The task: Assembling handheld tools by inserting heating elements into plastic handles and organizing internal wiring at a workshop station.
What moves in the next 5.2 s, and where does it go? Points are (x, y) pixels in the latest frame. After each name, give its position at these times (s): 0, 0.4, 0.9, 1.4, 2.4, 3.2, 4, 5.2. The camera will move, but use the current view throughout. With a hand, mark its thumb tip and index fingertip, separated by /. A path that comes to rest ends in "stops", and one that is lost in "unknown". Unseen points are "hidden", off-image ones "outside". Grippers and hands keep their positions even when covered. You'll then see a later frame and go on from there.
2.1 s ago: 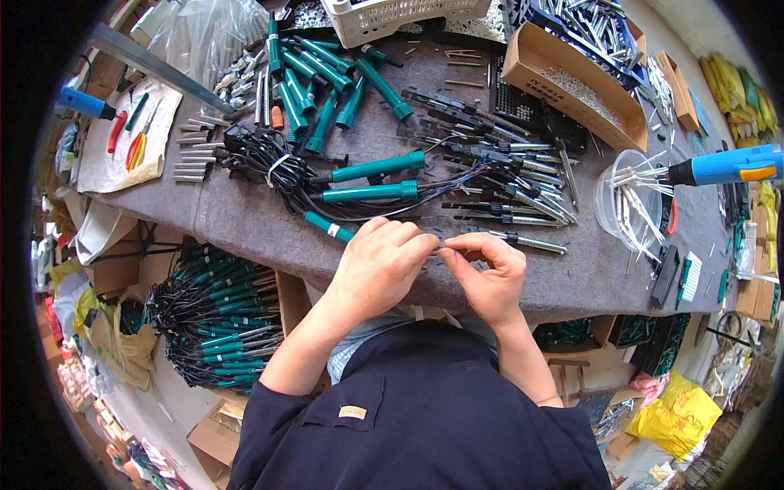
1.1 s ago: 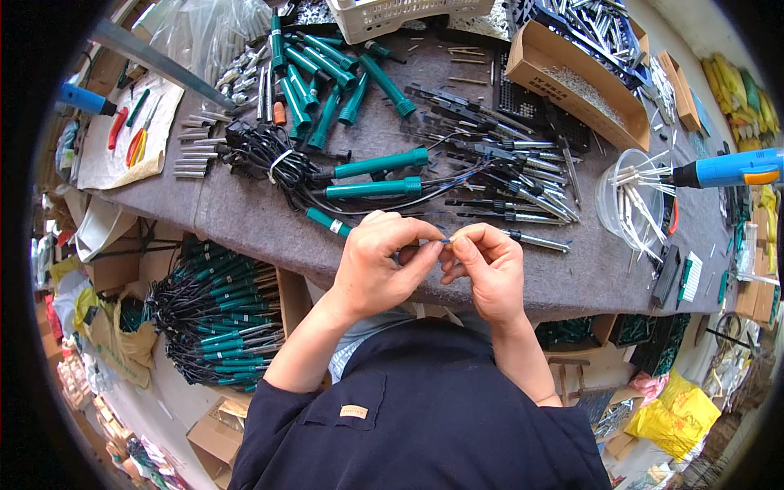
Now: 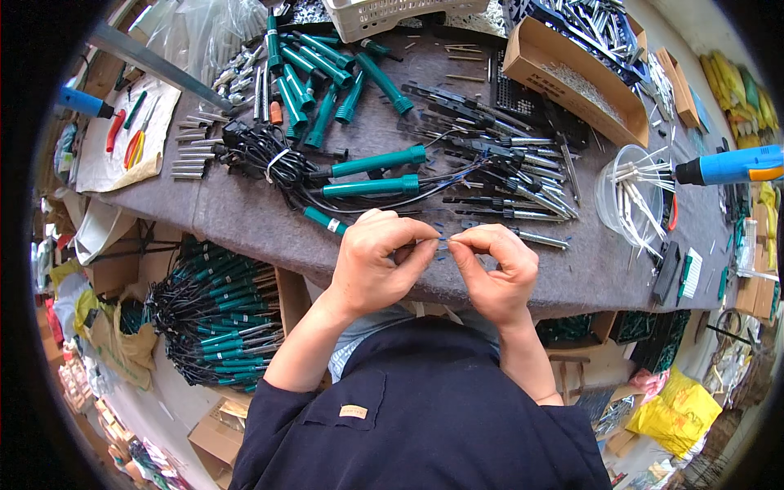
green plastic handle: (383, 82) (383, 82) (383, 82) (383, 82) (518, 236) (509, 245) (493, 242) (490, 233)
left hand: (429, 244)/(429, 240) (427, 239)/(425, 233) (426, 232)/(423, 230) (424, 239)/(426, 238) (421, 231)/(423, 227) (416, 241)/(414, 239) (408, 266)/(424, 244) (371, 240)/(389, 213)
right hand: (450, 250)/(459, 230) (533, 242)/(539, 227) (552, 189)/(560, 177) (433, 101)/(443, 87) (544, 243)/(538, 232) (535, 254)/(535, 236) (514, 250)/(515, 234) (505, 240)/(509, 222)

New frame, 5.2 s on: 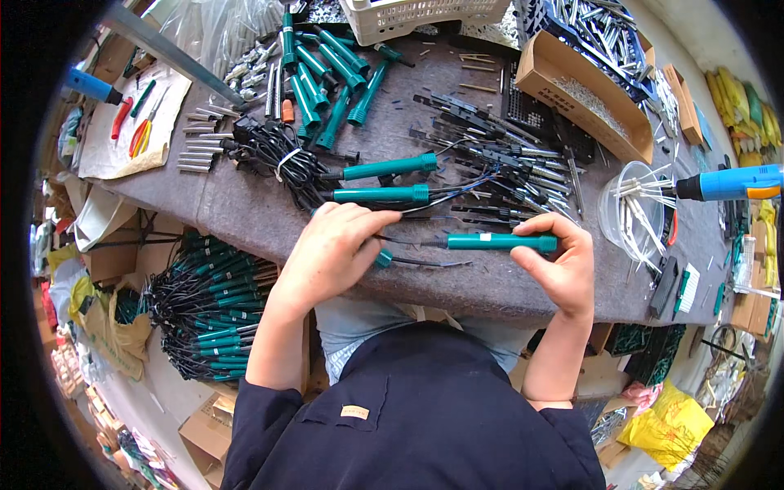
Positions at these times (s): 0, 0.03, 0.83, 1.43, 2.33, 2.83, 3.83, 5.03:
green plastic handle: (496, 243) (491, 246) (463, 236) (416, 251) (380, 230) (387, 238) (405, 220) (405, 220)
bundle of black power cords: (284, 159) (283, 160) (283, 161) (282, 162) (282, 160) (284, 158) (268, 149) (283, 160)
green handle with cord: (390, 167) (390, 167) (390, 167) (390, 167) (390, 167) (390, 167) (393, 110) (386, 164)
left hand: (379, 245)/(398, 219) (372, 245)/(391, 222) (373, 229)/(392, 201) (383, 249)/(398, 219) (342, 228)/(353, 207) (374, 224)/(377, 205) (392, 165)/(379, 153) (411, 213)/(400, 199)
right hand: (511, 250)/(515, 233) (510, 252)/(514, 234) (477, 252)/(487, 235) (420, 265)/(433, 246) (462, 254)/(468, 250) (459, 267)/(465, 265) (486, 212)/(492, 212) (432, 222)/(437, 206)

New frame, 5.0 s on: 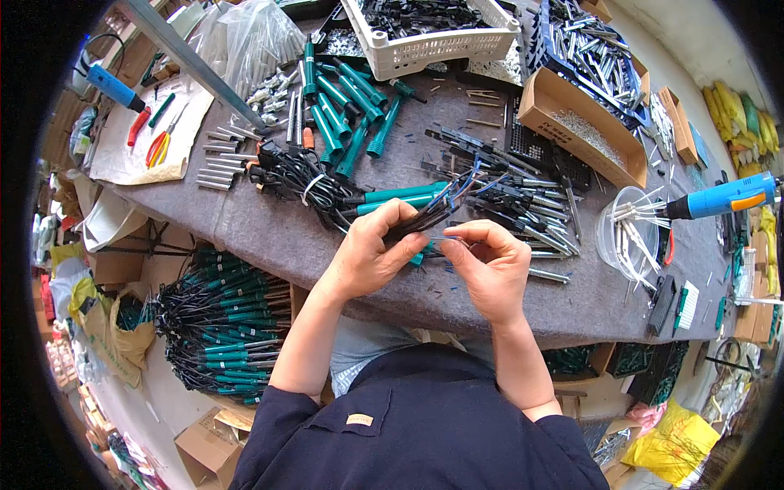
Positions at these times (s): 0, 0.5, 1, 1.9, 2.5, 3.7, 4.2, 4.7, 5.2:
green plastic handle: (383, 129) (383, 129) (383, 129) (383, 129) (473, 127) (480, 233) (487, 230) (470, 272) (512, 245)
left hand: (424, 238)/(414, 225) (426, 239)/(413, 240) (427, 237)/(416, 241) (393, 214)/(394, 218) (401, 207)/(403, 201) (420, 228)/(418, 230) (432, 247)/(424, 249) stops
right hand: (443, 246)/(448, 232) (450, 240)/(450, 237) (456, 245)/(452, 234) (438, 145)/(431, 130) (487, 112)/(494, 105) (438, 239)/(441, 237) (444, 244)/(455, 241) (462, 252)/(452, 236) (474, 243)/(484, 238)

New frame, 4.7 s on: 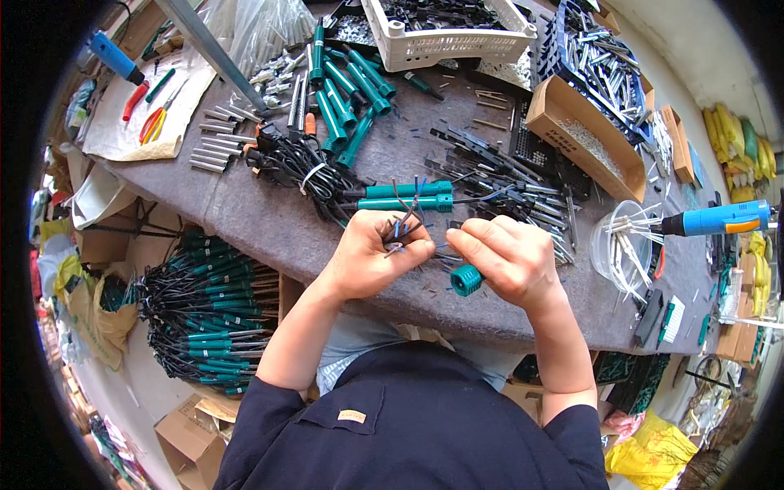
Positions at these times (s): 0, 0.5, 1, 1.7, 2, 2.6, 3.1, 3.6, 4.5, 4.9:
green plastic handle: (472, 274) (516, 251) (495, 239) (480, 268) (521, 241) (498, 259) (530, 257) (533, 255) (499, 245) (504, 252)
right hand: (464, 253)/(457, 236) (478, 246)/(488, 241) (461, 248)/(464, 246) (461, 245)/(472, 245) (493, 221)/(486, 243) (447, 251)/(449, 243) (587, 232)/(528, 218) (547, 244)/(529, 242) (466, 239)/(455, 245) (454, 245)/(458, 241)

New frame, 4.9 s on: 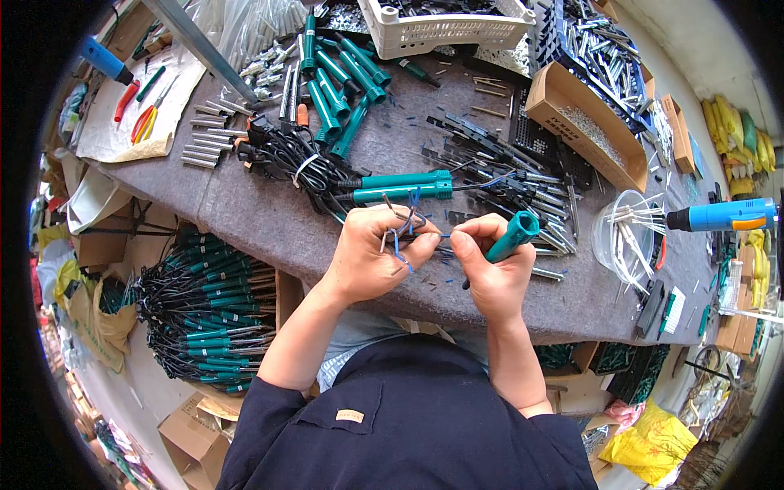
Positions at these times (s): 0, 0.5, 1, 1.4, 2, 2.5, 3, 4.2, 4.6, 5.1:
green plastic handle: (506, 244) (544, 238) (540, 236) (537, 238) (523, 235) (506, 238) (484, 262) (400, 239) (419, 195) (398, 232)
bundle of black power cords: (299, 162) (301, 161) (300, 161) (300, 161) (300, 162) (302, 162) (298, 162) (288, 150) (282, 140) (300, 156)
green handle with cord: (405, 179) (405, 179) (405, 179) (405, 179) (405, 179) (405, 179) (405, 179) (417, 153) (421, 130) (427, 162)
left hand: (433, 241)/(431, 235) (435, 239)/(431, 235) (433, 238)/(428, 234) (433, 238)/(431, 234) (434, 241)/(431, 235) (408, 238)/(407, 223) (378, 183)/(385, 179) (347, 139)/(370, 137) (365, 110)/(388, 114) (397, 157)/(416, 145)
right hand: (454, 237)/(457, 233) (597, 225)/(539, 205) (592, 228)/(526, 225) (589, 230)/(522, 223) (524, 213)/(500, 217) (471, 238)/(475, 226) (446, 270)/(448, 249) (381, 233)/(383, 205) (393, 191)/(390, 174) (462, 234)/(425, 235)

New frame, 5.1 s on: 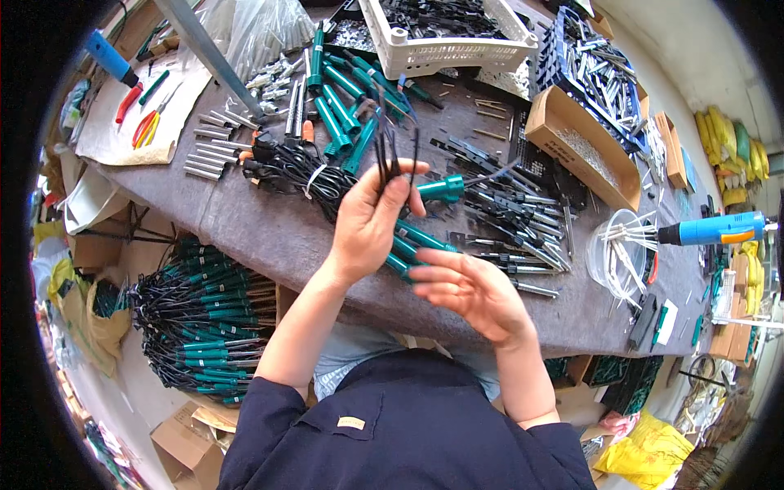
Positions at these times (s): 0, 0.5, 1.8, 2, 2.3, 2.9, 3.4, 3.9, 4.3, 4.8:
green plastic handle: (382, 83) (382, 83) (506, 282) (512, 277) (519, 276) (509, 275) (509, 274) (573, 262) (567, 261) (563, 261)
green handle with cord: (435, 186) (417, 194) stops
left hand: (405, 180)/(423, 168) (394, 202)/(403, 211) (479, 251)/(469, 246) (477, 250)/(471, 246) (479, 254)/(481, 245) (474, 248)/(474, 244) (477, 250)/(477, 246) (472, 251)/(471, 247) (474, 249)/(472, 245) (482, 257)/(483, 246)
right hand: (465, 255)/(428, 254) (409, 128)/(424, 113) (501, 247)/(494, 247) (503, 242)/(502, 244) (516, 242)/(507, 252) (519, 242)/(501, 233) (498, 252)/(501, 237) (613, 247)/(583, 252) (604, 244)/(576, 250) (557, 262)/(554, 242)

